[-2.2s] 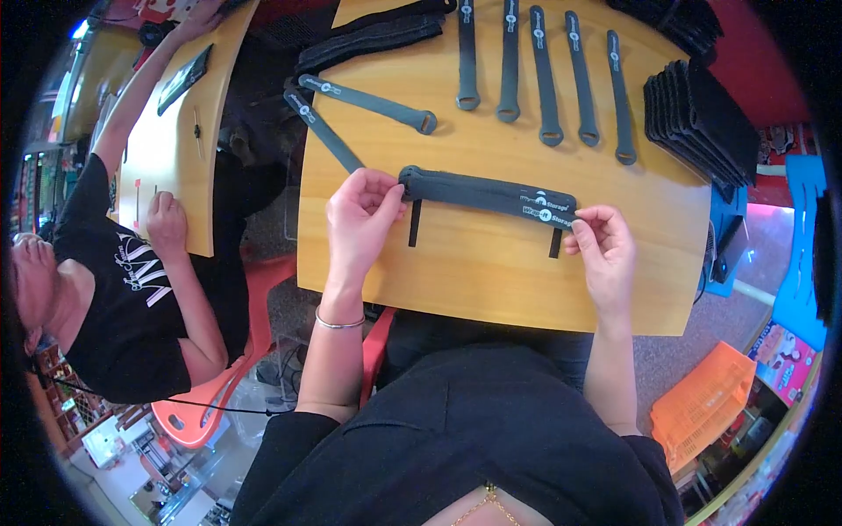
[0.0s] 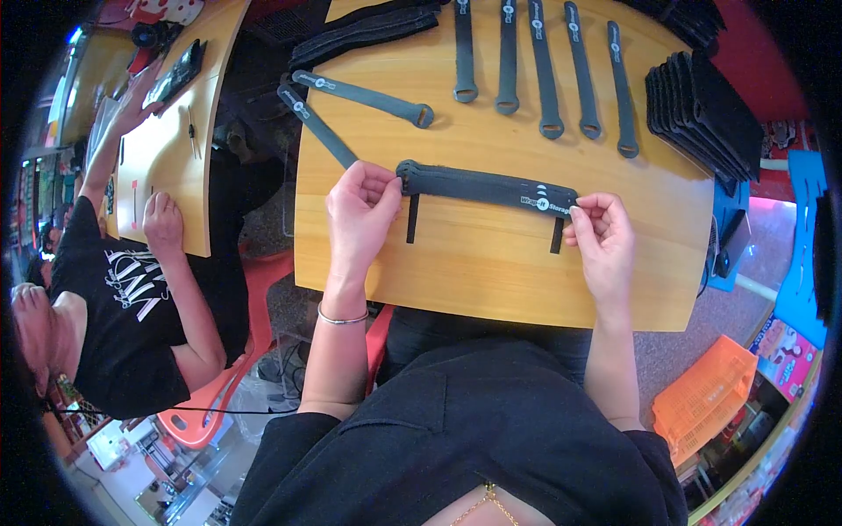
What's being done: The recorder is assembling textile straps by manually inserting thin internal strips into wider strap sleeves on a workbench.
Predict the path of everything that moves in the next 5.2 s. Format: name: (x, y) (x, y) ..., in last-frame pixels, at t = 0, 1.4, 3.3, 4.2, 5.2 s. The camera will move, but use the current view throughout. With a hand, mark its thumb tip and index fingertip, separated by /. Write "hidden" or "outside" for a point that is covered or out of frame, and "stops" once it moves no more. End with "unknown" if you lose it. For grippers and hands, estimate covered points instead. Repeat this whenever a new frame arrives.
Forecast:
gray hook-and-loop strap with white logo: (321, 131) (321, 131) (321, 131) (321, 131) (278, 148)
left hand: (400, 178)/(396, 178) (399, 179)/(395, 180) (495, 235)/(506, 187) (523, 242)/(527, 184) (321, 168)/(306, 158)
right hand: (577, 207)/(582, 199) (570, 204)/(583, 197) (522, 256)/(538, 198) (547, 236)/(551, 207) (560, 234)/(570, 219)

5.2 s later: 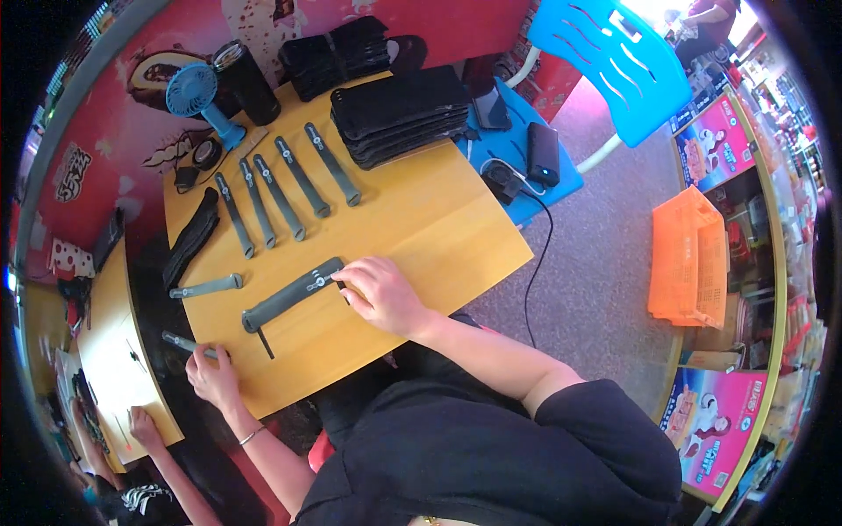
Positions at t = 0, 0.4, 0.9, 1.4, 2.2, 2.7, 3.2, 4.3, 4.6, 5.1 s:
gray hook-and-loop strap with white logo: (188, 345) (208, 343) (247, 338) (287, 374) (301, 352) (301, 331) (299, 316) (293, 306) stops
left hand: (220, 346)/(209, 344) (210, 370)/(204, 363) (236, 384)/(235, 380) (276, 385)/(270, 373) (273, 394)/(270, 360) (269, 355)/(261, 336) (260, 344)/(260, 336) (257, 329)/(252, 326) stops
right hand: (351, 289)/(345, 276) (350, 290)/(343, 273) (312, 349)/(279, 327) (329, 363)/(305, 358) (343, 346)/(326, 326) (358, 311)/(341, 292) (366, 279)/(353, 271) (356, 270)/(355, 263) stops

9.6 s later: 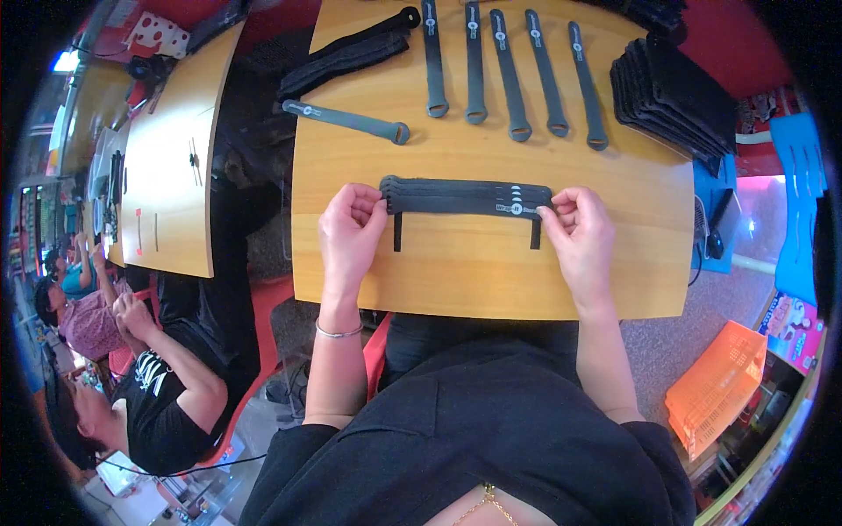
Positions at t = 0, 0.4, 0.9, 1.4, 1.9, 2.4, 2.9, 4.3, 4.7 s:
left hand: (385, 200)/(380, 194) (383, 201)/(378, 193) (463, 247)/(439, 184) (473, 246)/(456, 185) (454, 232)/(441, 179) (430, 221)/(400, 169) (425, 226)/(399, 176) (364, 144)/(372, 113) (377, 141)/(391, 117)
right hand: (547, 208)/(562, 201) (546, 205)/(558, 193) (545, 208)/(552, 189) (492, 248)/(495, 186) (479, 240)/(484, 177) (469, 248)/(480, 180) (466, 249)/(479, 184) (414, 269)/(405, 199) (423, 260)/(407, 199)

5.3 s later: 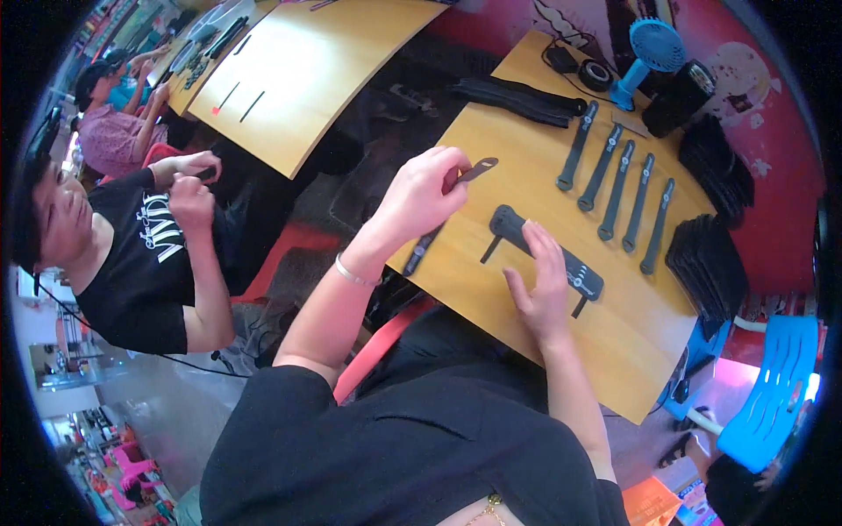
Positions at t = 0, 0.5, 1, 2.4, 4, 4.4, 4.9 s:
gray hook-and-loop strap with white logo: (441, 210) (497, 266) (526, 280) (539, 266) stops
left hand: (463, 186)/(467, 168) (484, 235)/(479, 218) (500, 258)/(500, 253) (484, 227)/(485, 226) stops
right hand: (509, 267)/(532, 224) (519, 305)/(509, 295) (586, 322)/(588, 316) (595, 307)/(597, 303) (599, 299)/(606, 297) stops

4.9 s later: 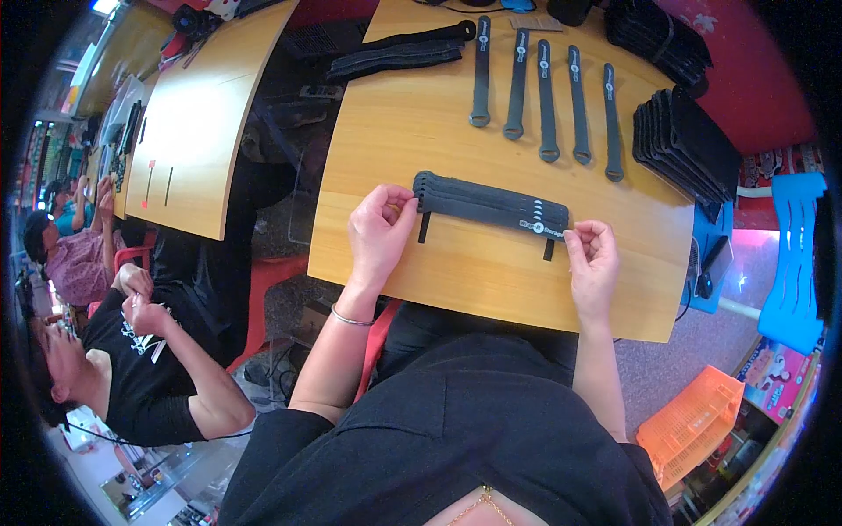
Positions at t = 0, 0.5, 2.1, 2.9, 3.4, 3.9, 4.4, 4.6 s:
left hand: (415, 199)/(411, 196) (416, 199)/(411, 196) (415, 199)/(410, 196) (414, 201)/(410, 197) (416, 201)/(409, 197) (420, 206)/(422, 190) (509, 264)/(496, 205) (512, 271)/(497, 204)

